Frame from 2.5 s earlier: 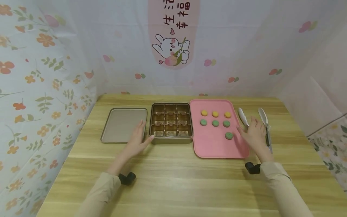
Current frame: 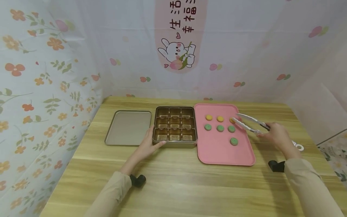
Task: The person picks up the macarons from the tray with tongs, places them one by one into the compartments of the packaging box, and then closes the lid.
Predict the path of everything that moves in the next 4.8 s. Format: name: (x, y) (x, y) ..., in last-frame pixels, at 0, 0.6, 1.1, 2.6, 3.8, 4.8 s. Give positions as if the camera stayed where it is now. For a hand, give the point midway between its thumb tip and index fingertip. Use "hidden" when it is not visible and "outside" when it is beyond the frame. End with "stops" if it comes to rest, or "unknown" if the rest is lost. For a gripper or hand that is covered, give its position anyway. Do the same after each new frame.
white and steel tongs: (262, 128) (261, 129) (260, 129) (257, 129) (265, 126) (247, 125)
yellow macaron: (233, 120) (233, 120) (233, 119) (232, 118) (237, 127) (237, 127)
right hand: (264, 131) (260, 132) (261, 132) (258, 134) (263, 128) (248, 128)

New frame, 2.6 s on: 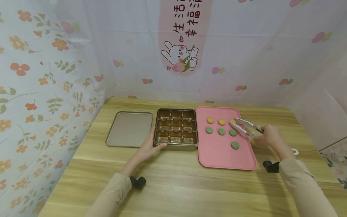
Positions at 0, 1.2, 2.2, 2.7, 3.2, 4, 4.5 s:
white and steel tongs: (259, 133) (266, 130) (249, 129) (244, 128) (230, 131) (224, 135) (239, 129)
yellow macaron: (234, 122) (239, 130) stops
yellow macaron: (222, 122) (222, 122) (222, 122) (214, 119) (196, 127) (192, 136) (190, 141)
right hand: (260, 138) (265, 132) (250, 133) (244, 133) (231, 132) (224, 138) (239, 131)

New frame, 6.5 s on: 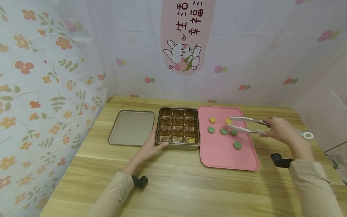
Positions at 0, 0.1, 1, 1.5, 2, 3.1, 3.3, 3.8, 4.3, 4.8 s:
white and steel tongs: (261, 127) (257, 127) (217, 131) (210, 133) (225, 127) (237, 128) (237, 127) (239, 128) (237, 128) (236, 127)
yellow macaron: (228, 121) (223, 121) (185, 130) (179, 134) (178, 140) stops
right hand: (263, 129) (258, 129) (219, 132) (212, 135) (226, 130) (240, 133) stops

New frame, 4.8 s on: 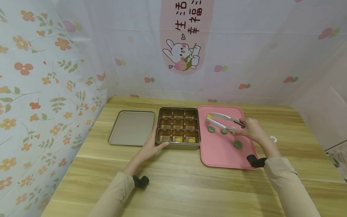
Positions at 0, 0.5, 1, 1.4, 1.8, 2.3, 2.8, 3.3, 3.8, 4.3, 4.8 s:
white and steel tongs: (236, 126) (231, 125) (219, 125) (222, 121) (226, 124) (240, 132) (240, 135) (240, 133) (241, 134) (239, 131) (221, 130)
yellow macaron: (209, 116) (202, 116) (190, 128) stops
green macaron: (211, 129) (211, 129) (211, 129) (211, 129) (211, 129) (211, 129) (211, 129) (211, 129) (211, 128) (206, 124) (189, 126)
right hand: (239, 131) (233, 130) (221, 130) (223, 126) (228, 128) (240, 135) (242, 138) (242, 135) (242, 136) (240, 134) (224, 134)

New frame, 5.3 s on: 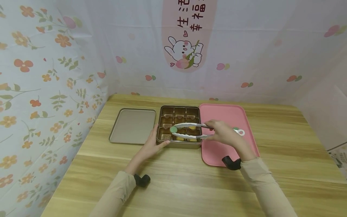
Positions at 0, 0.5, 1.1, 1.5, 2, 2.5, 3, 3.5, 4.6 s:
white and steel tongs: (203, 131) (198, 133) (229, 128) (246, 131) (262, 137) (266, 141) (259, 135) (236, 128) (225, 118)
green macaron: (173, 130) (166, 137) stops
green macaron: (236, 130) (236, 130) (236, 130) (236, 130) (236, 130) (236, 131) (226, 124) (206, 121) (194, 128)
right hand: (207, 133) (201, 133) (230, 133) (248, 134) (264, 141) (268, 144) (260, 139) (239, 132) (225, 122)

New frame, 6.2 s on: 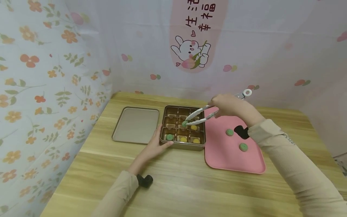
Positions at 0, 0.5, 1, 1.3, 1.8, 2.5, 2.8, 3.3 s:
white and steel tongs: (213, 110) (230, 118) (259, 139) (259, 141) (257, 139) (228, 126) (211, 124) (200, 122)
green macaron: (229, 132) (229, 132) (229, 132) (230, 132) (228, 131) (198, 122) (183, 121) (169, 124)
right hand: (215, 114) (232, 119) (258, 141) (261, 144) (259, 142) (228, 129) (212, 126) (202, 122)

